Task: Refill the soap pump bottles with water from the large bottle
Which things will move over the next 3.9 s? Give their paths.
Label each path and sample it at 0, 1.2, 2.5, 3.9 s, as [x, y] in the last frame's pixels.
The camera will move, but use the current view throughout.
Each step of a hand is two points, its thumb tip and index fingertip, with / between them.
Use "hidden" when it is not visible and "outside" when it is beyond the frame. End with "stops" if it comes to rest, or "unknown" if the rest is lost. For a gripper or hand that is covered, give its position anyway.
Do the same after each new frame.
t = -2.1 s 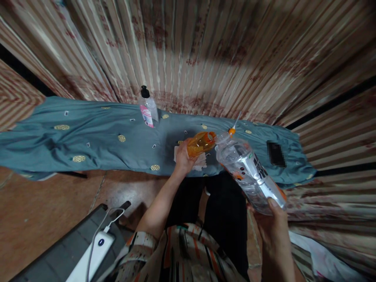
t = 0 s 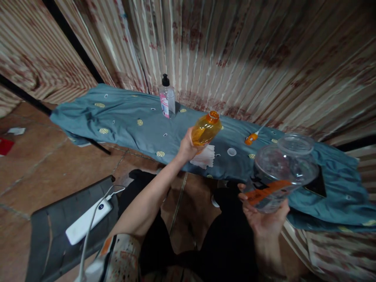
orange soap bottle: [206, 129] [209, 136] stops
large clear water bottle: [279, 174] [243, 160] [248, 161] [256, 163]
right hand: [283, 192]/[257, 180] [264, 180]/[247, 173] [270, 181]/[253, 172] [276, 193]/[273, 178]

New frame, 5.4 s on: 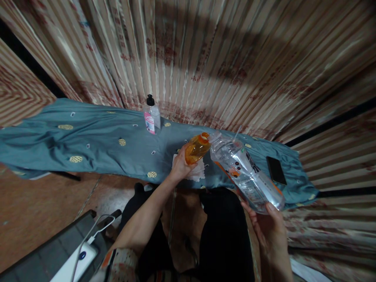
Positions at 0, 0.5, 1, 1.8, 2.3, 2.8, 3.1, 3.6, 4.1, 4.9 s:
right hand: [263, 199]/[261, 186] [265, 200]/[266, 185] [268, 202]/[271, 185] [269, 202]/[274, 185] [269, 204]/[271, 185] stops

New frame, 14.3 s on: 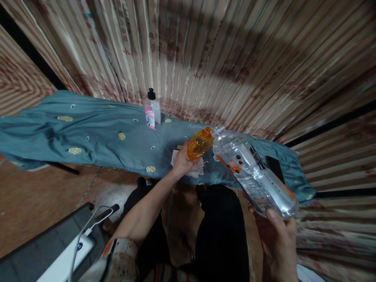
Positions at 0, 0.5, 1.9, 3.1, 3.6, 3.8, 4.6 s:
right hand: [263, 204]/[270, 187] [260, 205]/[265, 192] [260, 211]/[271, 192] [256, 210]/[265, 195] [255, 208]/[267, 192] [255, 208]/[267, 191] [254, 210]/[264, 195]

